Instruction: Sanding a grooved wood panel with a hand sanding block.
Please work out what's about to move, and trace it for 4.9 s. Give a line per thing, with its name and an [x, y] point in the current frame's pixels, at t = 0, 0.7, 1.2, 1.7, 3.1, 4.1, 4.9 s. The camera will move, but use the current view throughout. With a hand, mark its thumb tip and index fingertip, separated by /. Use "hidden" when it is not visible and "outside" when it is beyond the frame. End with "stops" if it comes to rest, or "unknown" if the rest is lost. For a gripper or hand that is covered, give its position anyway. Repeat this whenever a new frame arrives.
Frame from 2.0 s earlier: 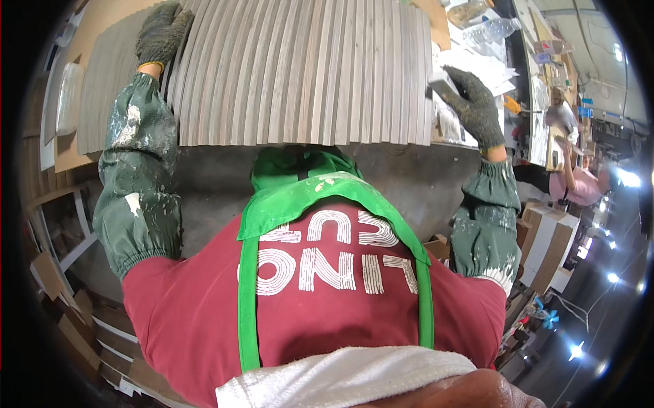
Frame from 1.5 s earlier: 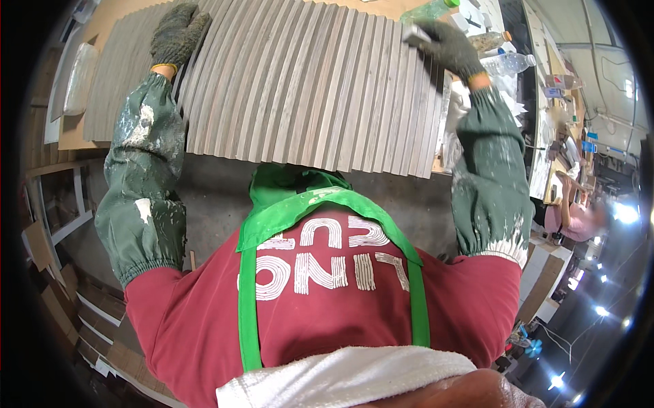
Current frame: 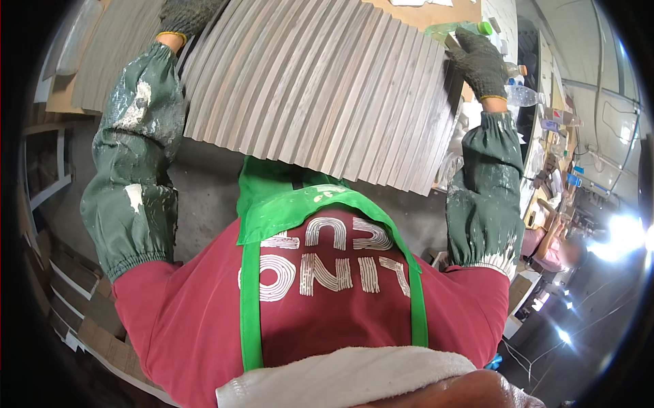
small grey and white sanding block: [453, 42] [455, 39] [445, 41] [409, 159] [439, 45] [401, 82] [414, 169]
right hand: [451, 43]/[460, 33] [453, 43]/[460, 28] [449, 47]/[456, 31] [413, 172]/[415, 143] [438, 56]/[446, 36] [401, 92]/[402, 63] [410, 180]/[432, 163]

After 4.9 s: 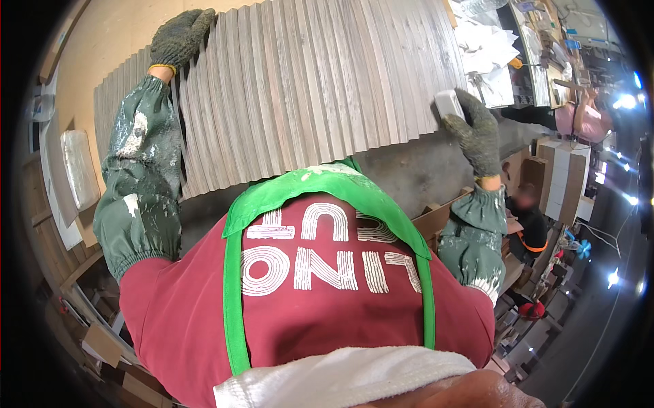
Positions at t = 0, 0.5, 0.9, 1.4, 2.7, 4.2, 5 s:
small grey and white sanding block: [449, 105] [408, 6] [425, 87] [434, 63] [406, 109] [424, 140] [413, 49]
left hand: [209, 17]/[196, 13] [215, 14]/[204, 13] [204, 19]/[195, 20] [227, 10]/[218, 8] [228, 10]/[217, 4] [223, 11]/[208, 5] [220, 13]/[207, 9]
right hand: [450, 115]/[459, 93] [408, 11]/outside [430, 98]/[436, 72] [431, 76]/[443, 53] [417, 122]/[414, 98] [424, 147]/[434, 124] [416, 55]/[423, 32]

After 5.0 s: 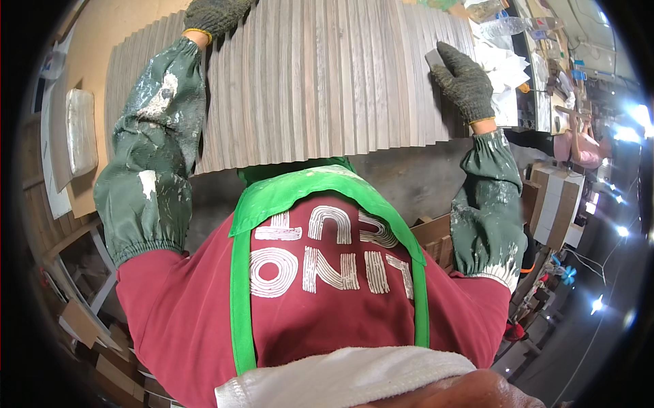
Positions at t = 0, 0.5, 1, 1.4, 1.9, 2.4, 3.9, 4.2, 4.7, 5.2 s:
small grey and white sanding block: [435, 59] [424, 126] [440, 142] outside outside [399, 81] [435, 137] [434, 139] [450, 146] [396, 1]
right hand: [437, 65]/[446, 45] [429, 138]/[427, 112] [442, 150]/[442, 124] outside outside [408, 92]/[404, 69] [443, 150]/[445, 127] [446, 150]/[447, 129] [453, 156]/[453, 135] [393, 7]/outside

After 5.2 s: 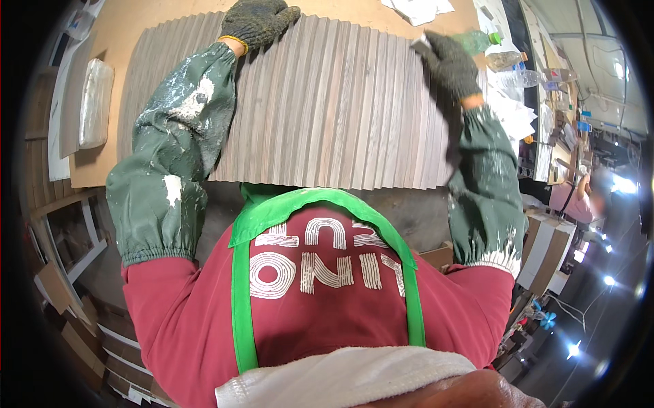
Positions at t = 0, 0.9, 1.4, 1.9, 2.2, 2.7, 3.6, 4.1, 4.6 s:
small grey and white sanding block: [423, 44] [393, 85] [387, 101] [372, 120] [400, 26] [405, 45] [398, 35] [423, 160] [423, 194]
left hand: [297, 13]/[282, 8] [294, 14]/[279, 10] [280, 16]/[268, 11] [289, 12]/[272, 8] [320, 15]/[303, 8] [328, 19]/[311, 13] [321, 21]/[306, 16] [338, 24]/[321, 15] [350, 31]/[335, 18]
right hand: [420, 50]/[428, 35] [390, 95]/[394, 73] [388, 113]/[383, 87] [373, 135]/[367, 106] [393, 32]/[402, 15] [399, 55]/[411, 34] [394, 39]/[410, 30] [417, 176]/[429, 154] [422, 209]/[429, 189]

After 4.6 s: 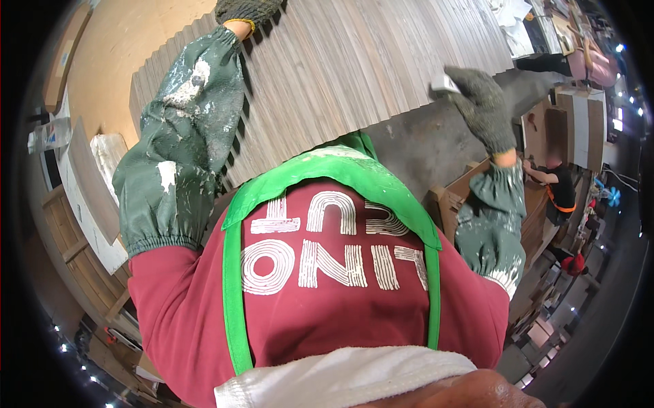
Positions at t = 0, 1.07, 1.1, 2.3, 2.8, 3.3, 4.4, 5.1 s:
small grey and white sanding block: [443, 85] [461, 97] [460, 91] outside outside outside [399, 55] [423, 68]
right hand: [450, 100]/[446, 77] [467, 100]/[463, 78] [468, 102]/[463, 79] outside outside outside [404, 57]/[397, 33] [429, 75]/[434, 48]

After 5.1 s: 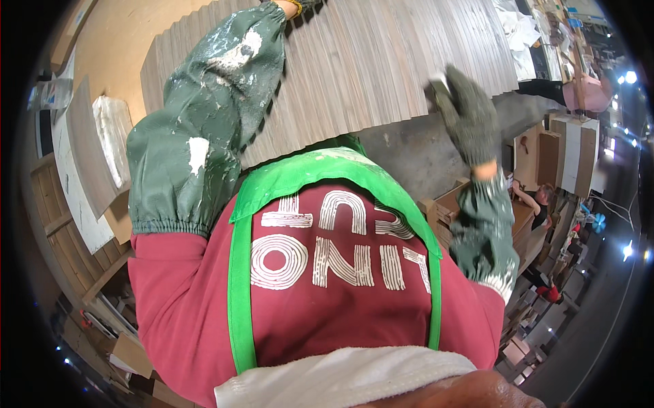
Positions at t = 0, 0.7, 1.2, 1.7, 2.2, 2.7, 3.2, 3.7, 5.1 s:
small grey and white sanding block: [437, 88] [424, 83] outside [379, 29] [395, 65] outside [387, 100] [379, 62] [476, 98]
left hand: outside outside outside [211, 30]/[191, 17] [225, 22]/[207, 8] [238, 14]/outside [227, 22]/[207, 8] [244, 13]/outside [447, 138]/[445, 109]
right hand: [441, 94]/[450, 71] [435, 98]/[434, 73] outside [387, 38]/[373, 18] [406, 73]/[399, 50] outside [384, 91]/[371, 71] [387, 70]/[381, 46] [483, 92]/[464, 90]

